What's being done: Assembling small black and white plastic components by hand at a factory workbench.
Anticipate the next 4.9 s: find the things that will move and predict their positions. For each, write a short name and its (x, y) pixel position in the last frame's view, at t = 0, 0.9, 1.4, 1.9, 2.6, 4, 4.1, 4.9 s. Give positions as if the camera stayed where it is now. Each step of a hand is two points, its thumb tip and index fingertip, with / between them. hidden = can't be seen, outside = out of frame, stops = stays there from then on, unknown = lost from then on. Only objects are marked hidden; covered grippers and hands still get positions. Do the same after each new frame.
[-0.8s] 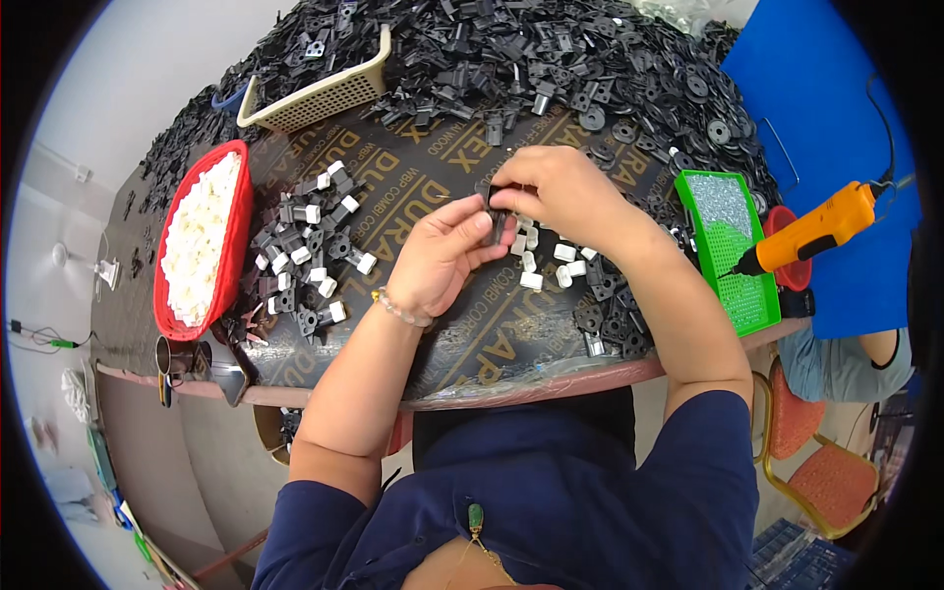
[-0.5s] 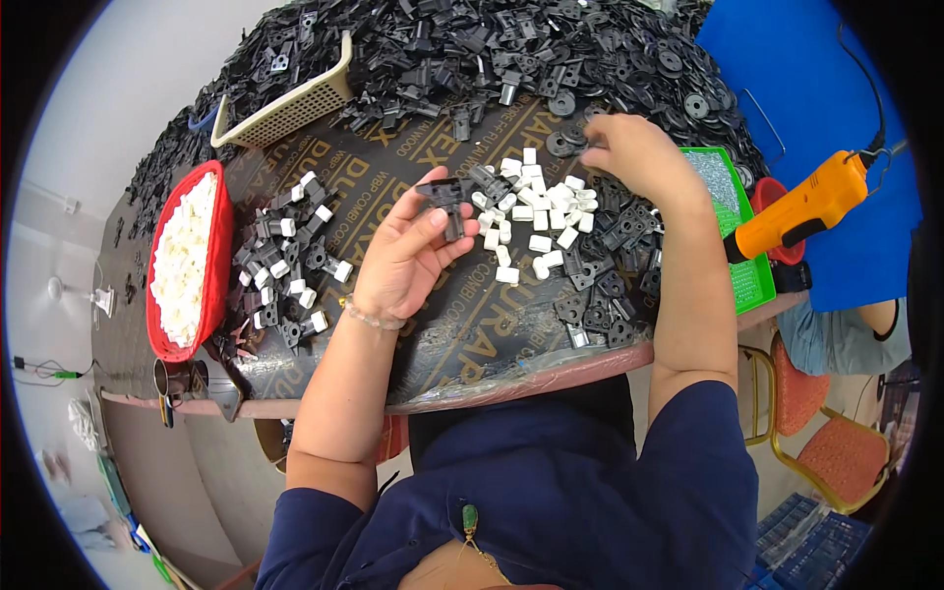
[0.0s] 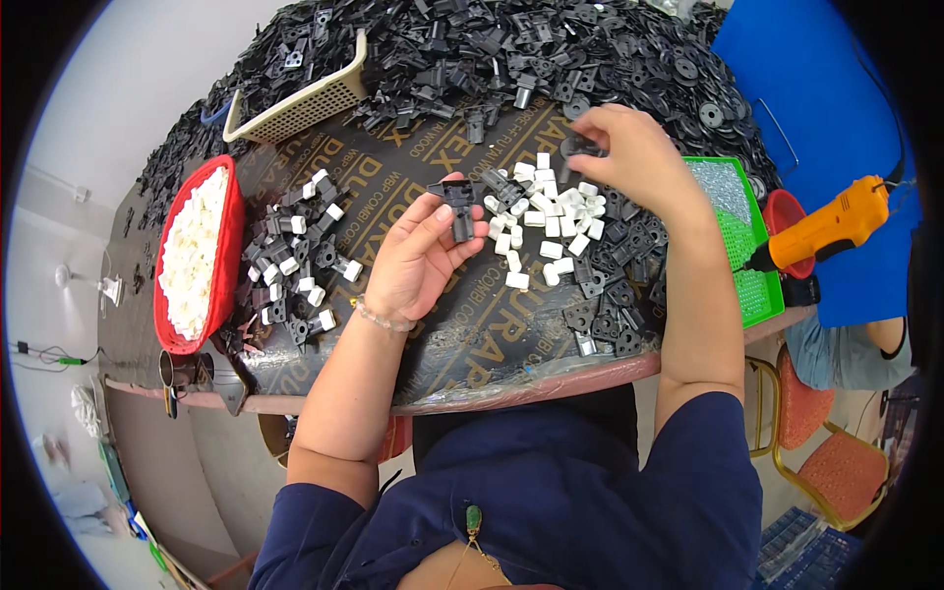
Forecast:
black plastic T-shaped bracket: (459, 204) (460, 202) (465, 210) (410, 193) (417, 197) hidden hidden hidden
black plastic plate with round hole: (575, 153) (473, 198) (472, 203) (410, 190) (413, 198) hidden hidden hidden
small white plastic cap: hidden hidden hidden (512, 204) (458, 208) hidden hidden hidden
black plastic T-shaped bracket: hidden hidden hidden hidden hidden (485, 134) (484, 133) (439, 201)
left hand: (445, 208)/(458, 181) (460, 221)/(472, 193) (462, 225)/(459, 214) (418, 199)/(404, 178) (433, 207)/(402, 174) (389, 193)/(419, 185) (394, 191)/(421, 183) (427, 202)/(440, 186)
right hand: (582, 171)/(581, 141) (483, 214)/(472, 174) (477, 204)/(490, 196) (518, 208)/(511, 199) (456, 210)/(451, 194) (486, 137)/(487, 114) (493, 140)/(492, 117) (617, 219)/(609, 183)

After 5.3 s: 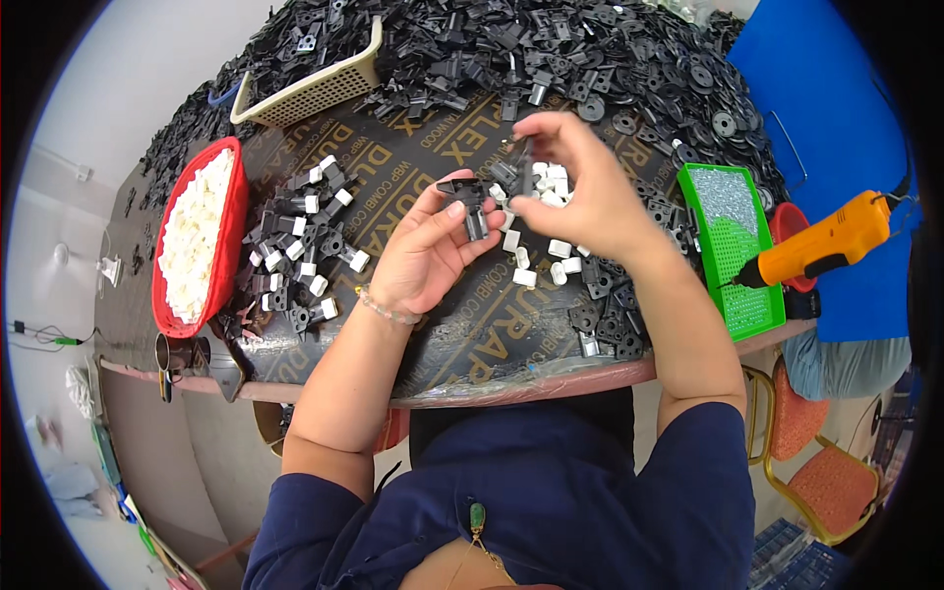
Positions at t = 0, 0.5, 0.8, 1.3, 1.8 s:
black plastic T-shaped bracket: (469, 202) (452, 193) (453, 192) (481, 207) (452, 178)
black plastic plate with round hole: (521, 167) (471, 197) (469, 194) (485, 201) (454, 182)
left hand: (459, 205)/(467, 175) (441, 196)/(450, 181) (440, 194)/(455, 179) (484, 223)/(483, 204) (453, 200)/(460, 193)
right hand: (522, 203)/(520, 129) (485, 235)/(475, 159) (479, 233)/(466, 159) (496, 203)/(489, 170) (485, 216)/(512, 205)

